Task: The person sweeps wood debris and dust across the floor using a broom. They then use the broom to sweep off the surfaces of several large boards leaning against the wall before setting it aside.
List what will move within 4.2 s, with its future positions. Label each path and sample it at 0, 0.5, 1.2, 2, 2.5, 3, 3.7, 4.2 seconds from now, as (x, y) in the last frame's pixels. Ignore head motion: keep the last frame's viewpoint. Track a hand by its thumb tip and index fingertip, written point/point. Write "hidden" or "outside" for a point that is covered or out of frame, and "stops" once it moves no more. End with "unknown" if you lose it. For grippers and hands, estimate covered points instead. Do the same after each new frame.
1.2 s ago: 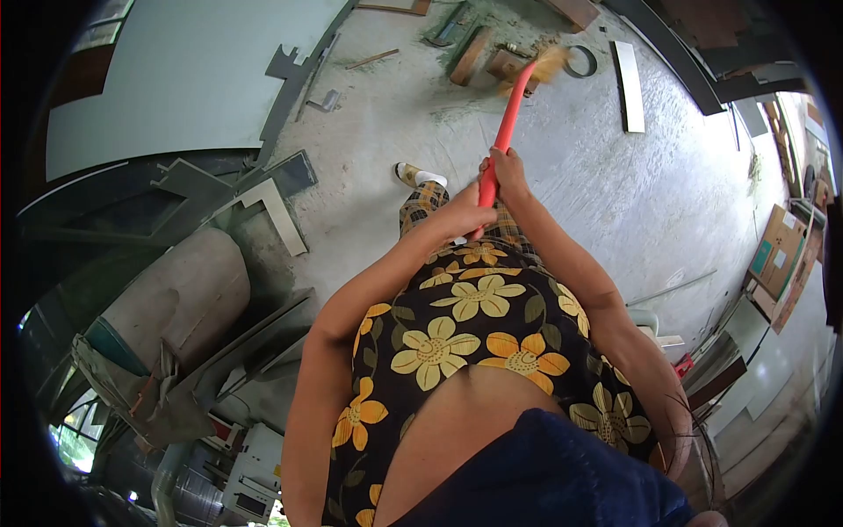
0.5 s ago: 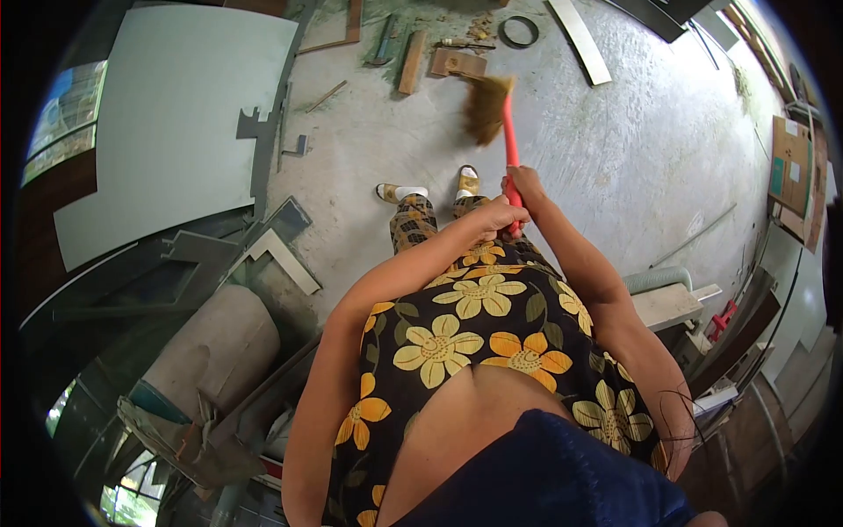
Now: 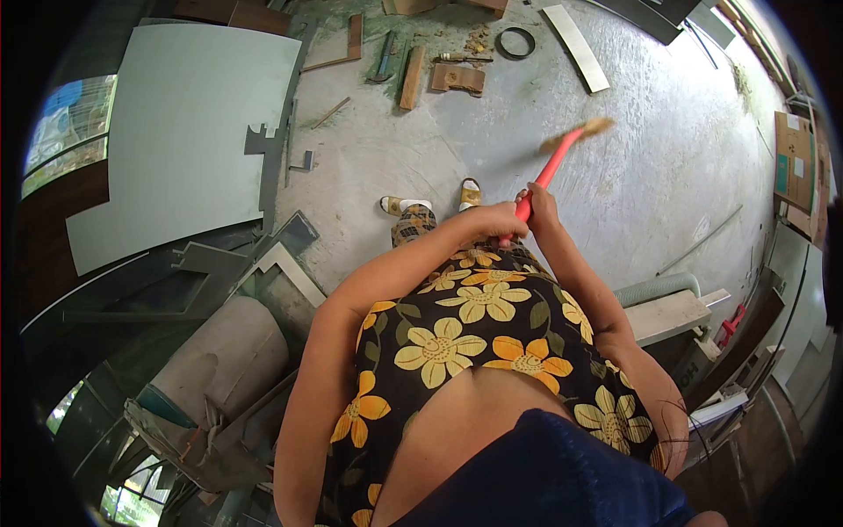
red-handled straw broom: (551, 167) (508, 100) (386, 48) (559, 27) (455, 6) (307, 157) (259, 278) (228, 233)
left hand: (524, 236)/(518, 230) (497, 193)/(489, 178) (397, 122)/(388, 122) (437, 54)/(429, 58) (454, 11)/outside (230, 181)/(218, 183) (171, 318)/(167, 317) (153, 258)/(150, 257)
right hand: (529, 182)/(529, 187) (488, 136)/(491, 136) (359, 89)/(363, 85) (528, 3)/(532, 5) outside (261, 173)/(258, 175) (405, 46)/(406, 52) (312, 80)/(315, 85)

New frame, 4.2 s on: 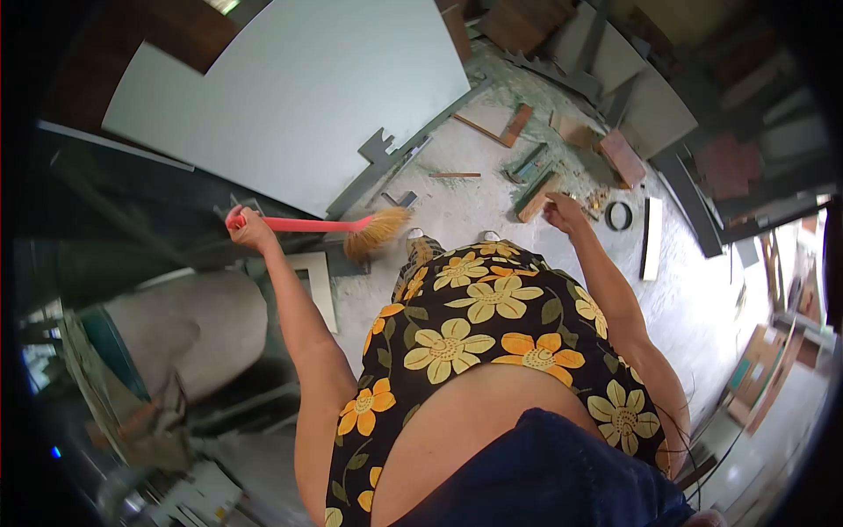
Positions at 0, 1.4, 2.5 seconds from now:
red-handled straw broom: (310, 225) (298, 180) (298, 180)
left hand: (244, 211)/(241, 207) (484, 166)/(473, 143) (613, 215)/(602, 197)
right hand: (549, 192)/(545, 196) (494, 187)/(489, 196) (631, 263)/(625, 262)

